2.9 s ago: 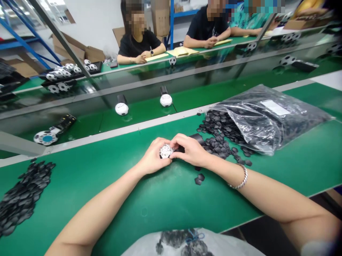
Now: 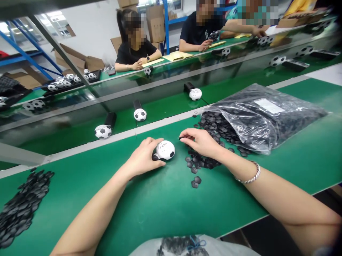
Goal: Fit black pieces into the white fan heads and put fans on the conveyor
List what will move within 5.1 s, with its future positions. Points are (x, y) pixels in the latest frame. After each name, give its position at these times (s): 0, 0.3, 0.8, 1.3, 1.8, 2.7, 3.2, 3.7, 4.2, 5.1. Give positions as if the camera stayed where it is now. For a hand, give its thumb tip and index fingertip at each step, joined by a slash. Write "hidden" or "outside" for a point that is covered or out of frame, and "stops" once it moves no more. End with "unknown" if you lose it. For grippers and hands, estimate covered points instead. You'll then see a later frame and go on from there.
black pentagon piece: (182, 138) (176, 147) hidden hidden hidden hidden hidden hidden hidden hidden
left hand: (165, 163)/(164, 140) (166, 159)/(165, 139) (172, 160)/(168, 140) (172, 159)/(170, 142) (159, 157)/(174, 142) (176, 165)/(169, 140) (174, 161)/(169, 142) (175, 161)/(168, 140) (172, 159)/(169, 143) (172, 159)/(164, 142)
right hand: (182, 139)/(180, 139) (177, 147)/(177, 149) (171, 158)/(175, 156) (173, 155)/(169, 142) (188, 144)/(187, 142) (174, 156)/(171, 157) (171, 158)/(167, 143) (172, 157)/(170, 156) (171, 157)/(170, 143) (197, 129)/(193, 129)

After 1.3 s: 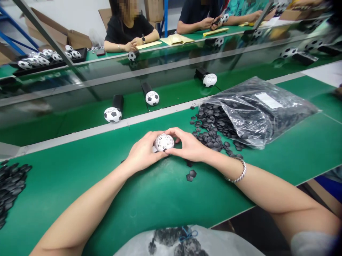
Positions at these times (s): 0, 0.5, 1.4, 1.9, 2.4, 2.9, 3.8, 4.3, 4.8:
soccer-ball fan with black handle: (165, 142) (165, 147) (162, 144) (163, 144) (162, 144) (162, 144) (159, 144) (162, 151) (161, 150)
left hand: (167, 153)/(166, 135) (154, 150)/(170, 135) (171, 158)/(165, 132) (170, 154)/(165, 134) (170, 154)/(164, 133) (167, 153)/(165, 135) (167, 152)/(159, 134) (165, 163)/(172, 143) (171, 163)/(173, 144)
right hand: (168, 149)/(165, 134) (184, 136)/(183, 135) (170, 149)/(167, 150) (167, 152)/(163, 135) (168, 150)/(165, 149) (166, 151)/(165, 136) (194, 121)/(190, 121) (173, 146)/(169, 147) (169, 154)/(166, 155)

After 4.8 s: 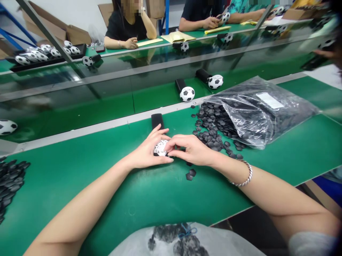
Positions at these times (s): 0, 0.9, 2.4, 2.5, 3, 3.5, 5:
soccer-ball fan with black handle: (161, 149) (165, 146) (162, 146) (162, 146) (156, 145) (112, 101) (232, 61)
clear plastic bag of black pieces: (261, 110) (261, 110) (261, 110) (261, 110) (261, 110) (261, 110) (241, 111)
left hand: (171, 161)/(173, 142) (166, 158)/(167, 141) (168, 156)/(169, 141) (168, 155)/(169, 141) (165, 151)/(166, 139) (131, 111)/(120, 97) (210, 103)/(200, 94)
right hand: (169, 153)/(166, 154) (197, 129)/(200, 129) (168, 150)/(170, 150) (168, 150)/(170, 150) (167, 146)/(170, 146) (168, 147)/(168, 146) (300, 96)/(315, 102)

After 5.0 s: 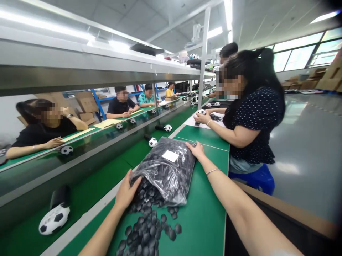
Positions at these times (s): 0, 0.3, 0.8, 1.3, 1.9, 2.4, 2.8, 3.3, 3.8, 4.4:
clear plastic bag of black pieces: (167, 168) (168, 169) (178, 165) (181, 160) stops
pile of black pentagon pieces: (145, 229) (145, 229) (145, 229) (140, 233) (143, 229) (143, 238) (144, 245) (146, 233) (149, 222) (147, 220)
left hand: (139, 176)/(131, 169) (144, 175)/(135, 167) (156, 194)/(151, 177) (142, 178)/(140, 172) (146, 177)/(145, 171) (152, 193)/(151, 183) (145, 206)/(149, 207) outside/(146, 238) (145, 244)/(142, 211) outside/(146, 240)
right hand: (187, 143)/(196, 141) (188, 140)/(192, 139) (201, 137)/(206, 135) (156, 182)/(156, 181) (159, 180)/(162, 166) (153, 196)/(150, 187) (148, 221)/(147, 216) (159, 251)/(139, 210) (148, 206)/(146, 186) (148, 213)/(143, 196)

